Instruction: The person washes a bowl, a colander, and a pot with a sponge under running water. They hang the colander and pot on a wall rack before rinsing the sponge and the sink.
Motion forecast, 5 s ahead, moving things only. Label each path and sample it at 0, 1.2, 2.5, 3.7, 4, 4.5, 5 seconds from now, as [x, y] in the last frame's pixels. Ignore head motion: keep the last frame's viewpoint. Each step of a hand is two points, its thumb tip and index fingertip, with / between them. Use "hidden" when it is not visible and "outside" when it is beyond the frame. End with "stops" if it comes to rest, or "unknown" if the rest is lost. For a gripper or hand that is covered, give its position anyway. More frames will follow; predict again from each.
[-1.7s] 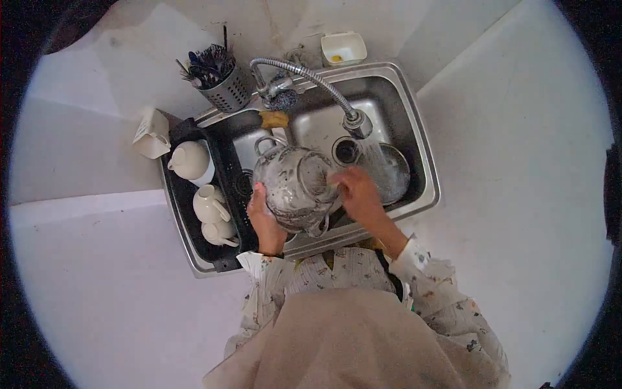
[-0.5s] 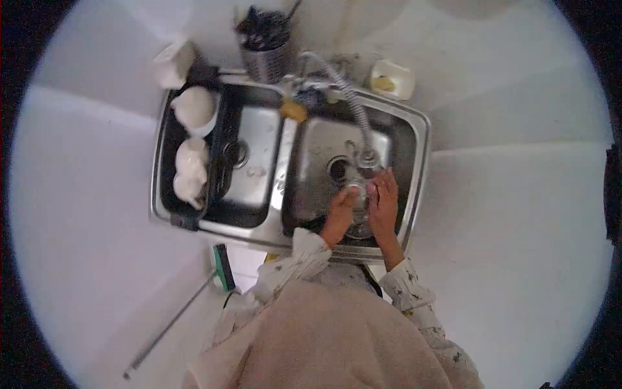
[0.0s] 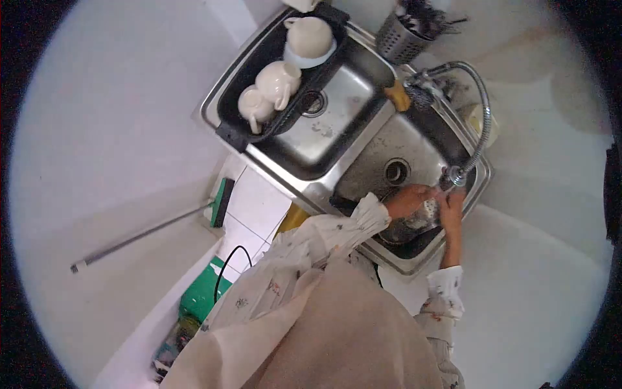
steel colander: [428, 209] [440, 204] [411, 192] [439, 202] [433, 223] [443, 201] [433, 196]
left hand: [434, 190]/[436, 194] [439, 202]/[428, 176] [399, 173]/[396, 174] [413, 169]/[424, 181] [429, 171]/[431, 172] [426, 167]/[431, 173] [417, 166]/[419, 164]
right hand: [440, 189]/[454, 176] [440, 210]/[450, 199] [415, 193]/[418, 187] [433, 235]/[435, 228] [454, 225]/[455, 230] [471, 210]/[463, 208] [445, 214]/[445, 207]

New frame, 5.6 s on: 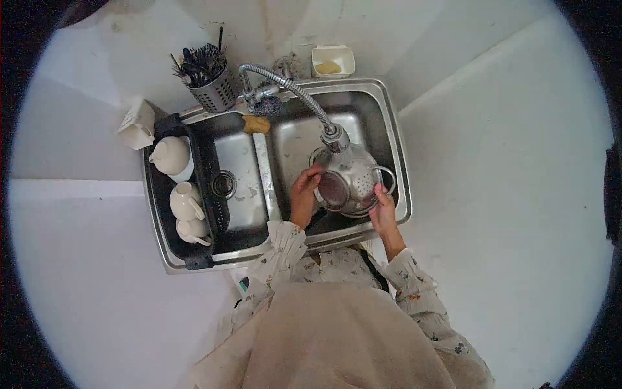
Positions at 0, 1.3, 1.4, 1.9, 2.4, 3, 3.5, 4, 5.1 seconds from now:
steel colander: [347, 179] [295, 174] [297, 173] [307, 198] [320, 186] [283, 173] [314, 170] [334, 162] [45, 88]
left hand: [321, 174]/[322, 167] [250, 144]/[264, 128] [253, 134]/[269, 128] [275, 176]/[279, 180] [289, 166]/[291, 175] [238, 160]/[249, 159] [251, 144]/[274, 138] [268, 139]/[280, 131] unknown
right hand: [379, 184]/[371, 182] [341, 178]/[340, 178] [341, 168]/[339, 173] [329, 176]/[331, 175] [344, 153]/[347, 137] [327, 189]/[324, 181] [376, 169]/[370, 174] [398, 175]/[397, 182] unknown

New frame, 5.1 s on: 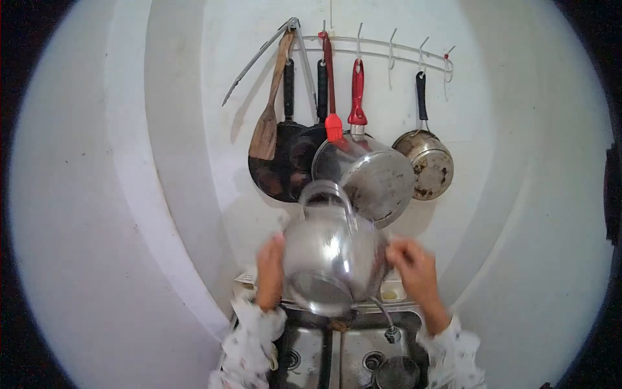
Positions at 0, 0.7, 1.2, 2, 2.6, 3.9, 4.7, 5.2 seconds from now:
steel colander: [332, 258] [285, 93] [285, 101] [283, 99] [289, 84] [285, 74] [284, 87] [277, 88]
left hand: [278, 234]/[287, 244] [242, 79]/[242, 86] [244, 103]/[249, 106] [259, 144]/[252, 132] [266, 137]/[261, 130] [254, 134]/[252, 130] [261, 145]/[252, 138] [260, 154]/[254, 150]
right hand: [389, 251]/[390, 246] [329, 73]/[326, 75] [329, 83]/[330, 86] [279, 113]/[281, 72] [281, 92]/[289, 54] [272, 85]/[287, 50] [280, 104]/[284, 69] [282, 117]/[282, 90]

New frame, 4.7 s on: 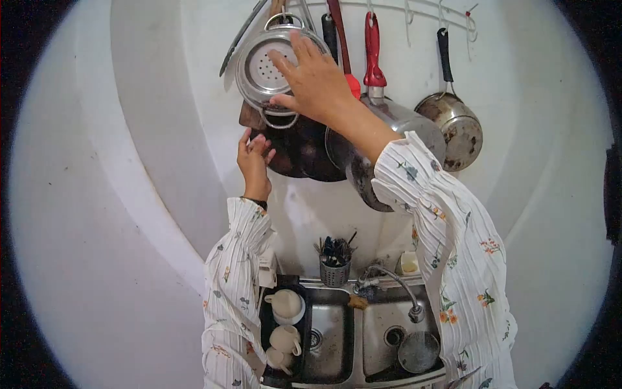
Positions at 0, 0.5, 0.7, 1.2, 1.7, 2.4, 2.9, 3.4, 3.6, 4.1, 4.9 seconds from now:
steel saucepan with black handle: [419, 352] [419, 352] [419, 352] [419, 352] [415, 348] [410, 338] [415, 347] [426, 356] [428, 359] [428, 358] [401, 347]
left hand: [263, 136]/[251, 128] [262, 146]/[255, 140] [292, 215]/[288, 207] [393, 338]/[392, 335] [388, 369]/[383, 359] [388, 358]/[384, 355] [386, 366]/[389, 359] [393, 375]/[398, 369] [393, 380]/[397, 376] [396, 378]/[397, 374] [378, 365]/[381, 354]
right hand: [277, 92]/[276, 49] [282, 110]/[277, 78] [328, 280]/[311, 241] [428, 334]/[428, 335] [431, 344]/[434, 331] [423, 321]/[423, 318] [423, 324]/[423, 321] [429, 328]/[430, 328] [429, 327]/[431, 328] [430, 331]/[427, 335] [412, 338]/[413, 324]

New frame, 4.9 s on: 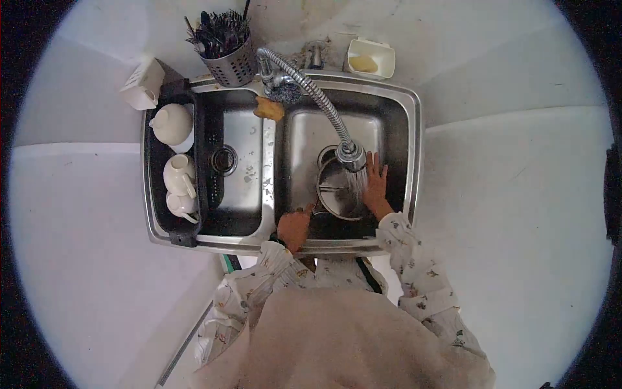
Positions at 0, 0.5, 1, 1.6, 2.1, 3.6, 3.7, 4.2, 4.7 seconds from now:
yellow and green sponge: [363, 63] [363, 63] [356, 62] [391, 108] [324, 182] [308, 181] stops
metal spoon: [332, 188] [332, 188] [336, 188] [341, 187] [303, 185] [301, 166] [298, 161] [342, 180] [350, 176]
left hand: [304, 220]/[309, 202] [313, 208]/[315, 189] [347, 193]/[347, 185] [337, 193]/[337, 186] [318, 198]/[318, 188] [297, 177]/[301, 180] [298, 178]/[302, 179] [344, 188]/[342, 181] [349, 176]/[355, 169]
right hand: [362, 177]/[365, 157] [376, 180]/[376, 172] [359, 59]/[363, 55] [399, 104]/[397, 93] [333, 185]/[326, 175] [306, 177]/[309, 172] [306, 174]/[311, 167] [348, 169]/[352, 165] [359, 167]/[360, 165]

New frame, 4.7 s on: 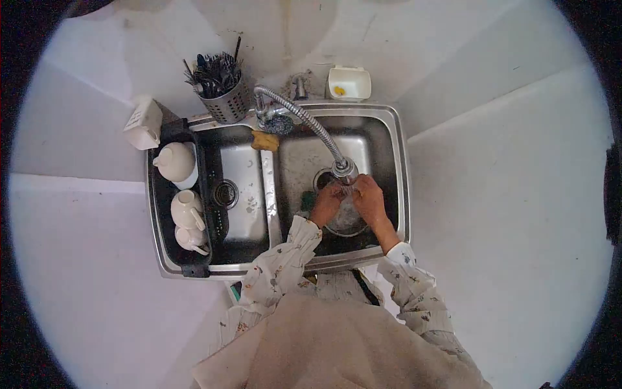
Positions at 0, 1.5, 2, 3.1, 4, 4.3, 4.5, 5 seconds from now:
steel saucepan with black handle: [346, 211] [348, 207] [335, 206] [310, 215] [308, 206] stops
yellow and green sponge: [309, 200] [309, 200] hidden hidden [347, 81] [339, 87] stops
left hand: [345, 192]/[349, 185] [317, 242]/[311, 233] [315, 244]/[315, 244] [317, 275]/[321, 266] [321, 263]/[322, 258] [320, 256]/[318, 244] [317, 254]/[314, 247] [322, 256]/[313, 247]
right hand: [352, 182]/[353, 179] [334, 218]/[332, 214] [392, 165]/[390, 164] [325, 213]/[322, 207] [346, 82]/[345, 74] [341, 90]/[341, 86] [348, 87]/[344, 80] [344, 89]/[341, 85]

